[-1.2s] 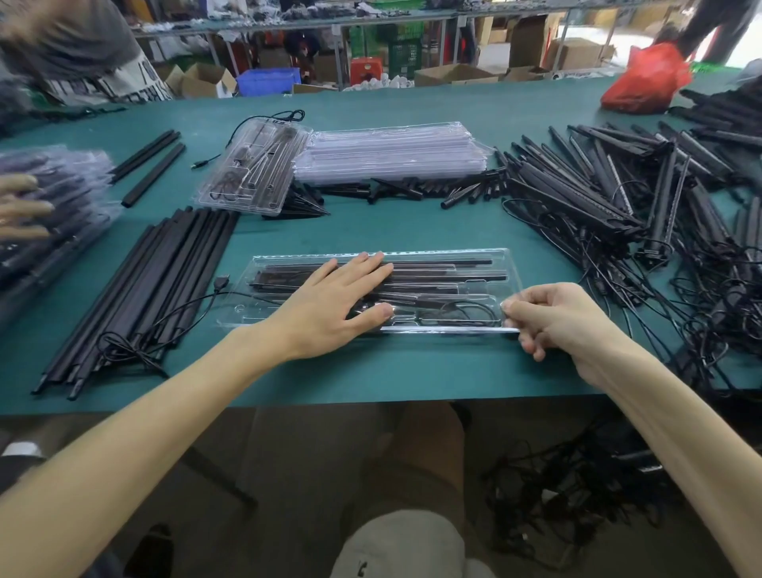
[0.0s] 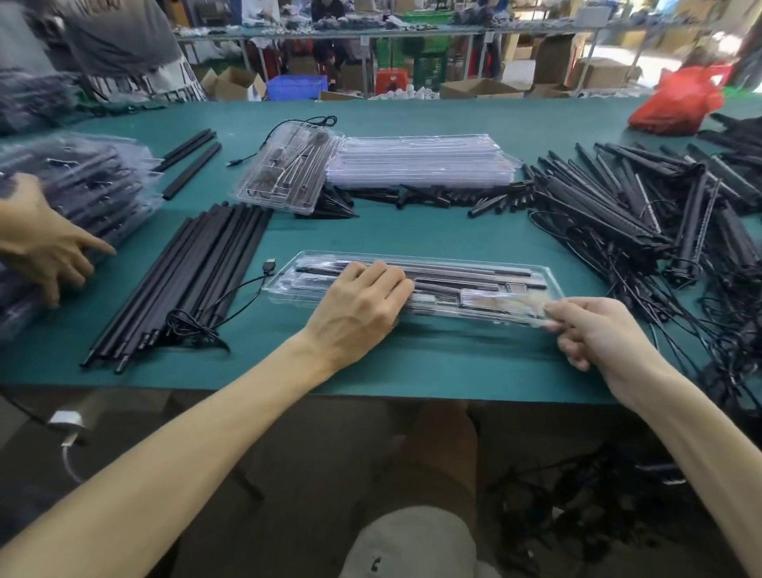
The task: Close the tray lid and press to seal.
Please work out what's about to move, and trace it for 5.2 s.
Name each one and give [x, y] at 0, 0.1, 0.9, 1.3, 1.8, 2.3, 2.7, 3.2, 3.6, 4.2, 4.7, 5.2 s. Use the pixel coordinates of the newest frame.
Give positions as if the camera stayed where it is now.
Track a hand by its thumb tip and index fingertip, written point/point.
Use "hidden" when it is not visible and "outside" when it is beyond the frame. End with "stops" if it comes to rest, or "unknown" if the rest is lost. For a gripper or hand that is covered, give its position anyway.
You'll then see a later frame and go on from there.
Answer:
clear plastic clamshell tray with black rods and cable: [413, 290] [413, 289] [425, 283] [425, 284] [423, 283] [422, 282] [425, 294] [439, 307] [439, 298] [449, 248] [373, 86] [283, 54]
left hand: [393, 287]/[399, 288] [394, 287]/[399, 292] [394, 277]/[397, 285] [400, 278]/[398, 287] [399, 280]/[397, 288] [397, 283]/[395, 280] [398, 286]/[400, 291] [327, 288]/[364, 269] [323, 239]/[347, 214] [318, 269]/[281, 233] [338, 264]/[339, 244] [357, 250]/[353, 235]
right hand: [545, 306]/[544, 324] [545, 305]/[542, 323] [468, 293]/[448, 288] [451, 280]/[445, 289] [441, 273]/[446, 289] [447, 280]/[448, 284] [456, 298]/[449, 306] [485, 285]/[481, 267] [530, 300]/[529, 317] [530, 287]/[499, 303] [432, 141]/[416, 159] [305, 100]/[310, 116]

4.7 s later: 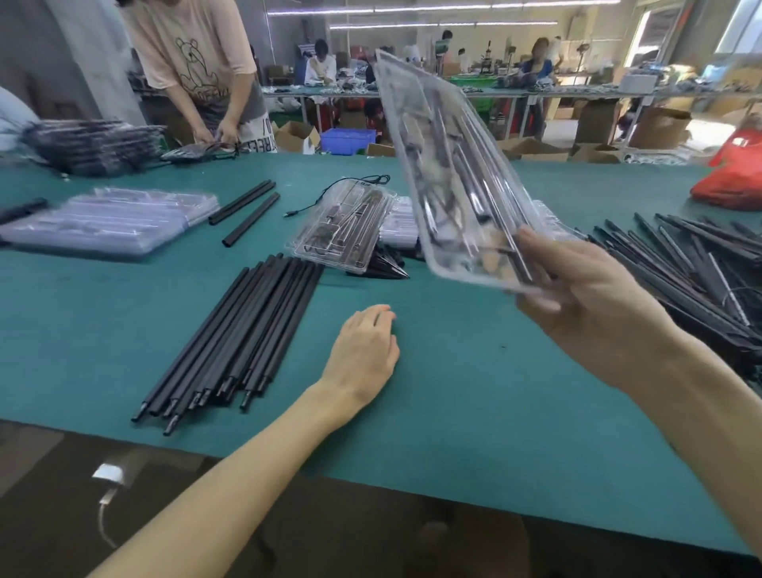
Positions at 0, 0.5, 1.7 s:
clear plastic clamshell tray with black rods and cable: [458, 185] [359, 136] [338, 211]
left hand: [390, 332]/[392, 311] [408, 318]/[404, 300] [404, 314]/[407, 304]
right hand: [515, 239]/[498, 258] [375, 177]/[376, 189] [347, 257]/[366, 246]

